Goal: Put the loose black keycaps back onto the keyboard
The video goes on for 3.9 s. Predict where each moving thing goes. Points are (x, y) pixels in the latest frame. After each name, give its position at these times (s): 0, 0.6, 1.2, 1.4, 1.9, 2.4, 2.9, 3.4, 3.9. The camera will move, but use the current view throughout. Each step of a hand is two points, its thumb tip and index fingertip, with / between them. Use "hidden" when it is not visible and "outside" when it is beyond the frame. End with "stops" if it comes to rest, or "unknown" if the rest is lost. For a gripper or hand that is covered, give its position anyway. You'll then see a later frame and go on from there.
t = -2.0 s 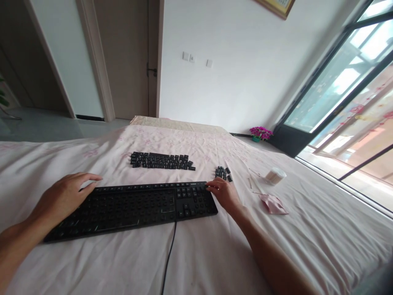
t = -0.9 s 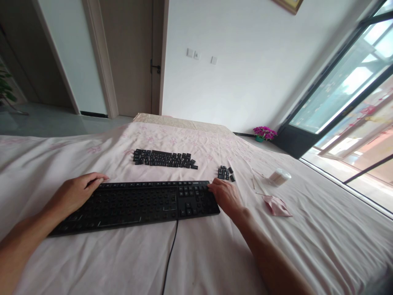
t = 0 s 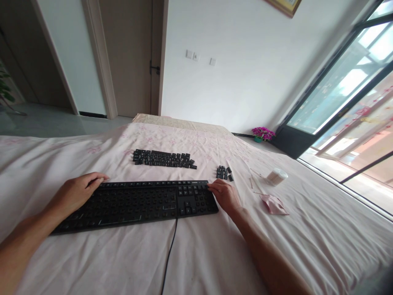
right hand: (211, 187)/(207, 186) (215, 196)/(207, 186) (211, 186)/(207, 185) (211, 186)/(207, 186) (210, 187)/(208, 190) (210, 187)/(209, 189) (215, 195)/(206, 187) (219, 193)/(209, 184) (222, 193)/(219, 188)

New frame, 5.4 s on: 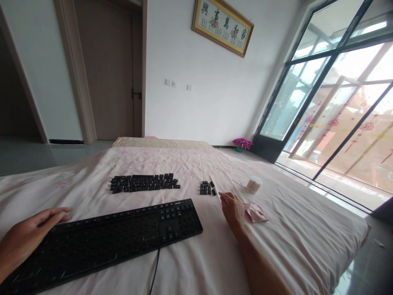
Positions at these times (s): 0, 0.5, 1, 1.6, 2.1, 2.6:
small black-handled keycap tool: (222, 197) hidden hidden hidden (228, 208) (228, 208)
black keycap: hidden hidden (203, 182) (194, 181) (185, 209) (182, 209)
right hand: (223, 198)/(219, 194) (208, 180)/(207, 180) (204, 182)/(204, 181) (195, 183)/(193, 182) (186, 210)/(184, 209) (184, 213)/(183, 213)

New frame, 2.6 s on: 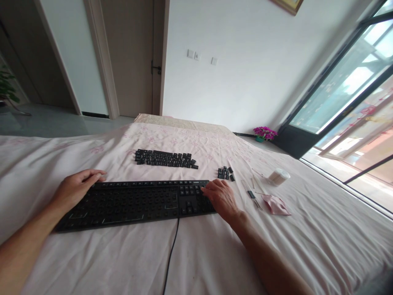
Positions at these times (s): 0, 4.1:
right hand: (204, 193)/(202, 193) (221, 188)/(218, 187)

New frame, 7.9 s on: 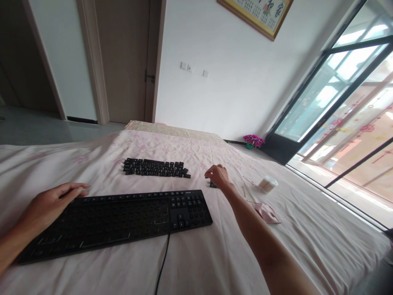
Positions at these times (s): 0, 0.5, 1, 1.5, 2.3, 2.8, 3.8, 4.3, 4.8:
black keycap: (206, 176) (197, 182) (197, 181) (192, 206) (190, 206) hidden hidden hidden hidden
black keycap: hidden hidden hidden hidden hidden hidden hidden (216, 178) (205, 178)
right hand: (207, 175)/(207, 175) (198, 180)/(197, 180) (198, 181)/(196, 182) (193, 209)/(190, 207) (192, 211)/(192, 211) (198, 218)/(187, 209) (223, 175)/(220, 174) (217, 177)/(216, 178) (208, 176)/(207, 176)

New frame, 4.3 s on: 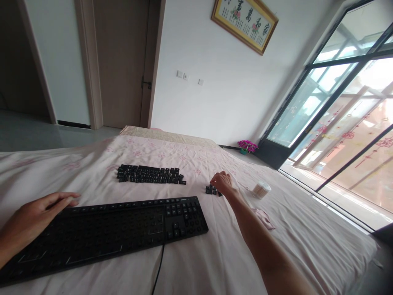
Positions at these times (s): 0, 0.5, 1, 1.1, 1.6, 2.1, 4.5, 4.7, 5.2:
black keycap: (211, 184) (201, 185) (200, 183) (200, 183) (192, 208) (190, 212) hidden hidden hidden
black keycap: hidden hidden hidden hidden hidden hidden (212, 181) (203, 185) (197, 196)
right hand: (213, 183)/(211, 184) (203, 182)/(202, 182) (201, 184)/(201, 185) (201, 184)/(200, 186) (193, 210)/(190, 207) (192, 218)/(189, 214) (212, 180)/(212, 181) (205, 185)/(203, 183) (201, 198)/(198, 201)

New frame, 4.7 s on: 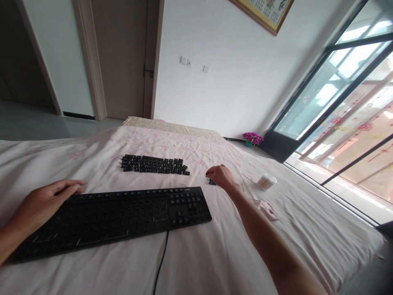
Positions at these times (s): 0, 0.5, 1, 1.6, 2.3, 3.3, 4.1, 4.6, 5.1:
black keycap: (208, 176) (201, 186) (203, 187) (199, 201) (199, 202) hidden hidden hidden hidden
long black keycap: (222, 176) (222, 176) (222, 176) (222, 176) (222, 176) (222, 176) (222, 174) (209, 196) (210, 197)
right hand: (209, 176)/(208, 174) (205, 188)/(202, 191) (204, 189)/(204, 193) (202, 204)/(198, 200) (201, 206)/(200, 207) (214, 200)/(203, 195) (224, 174)/(222, 171) (212, 196)/(206, 191) (215, 201)/(208, 193)

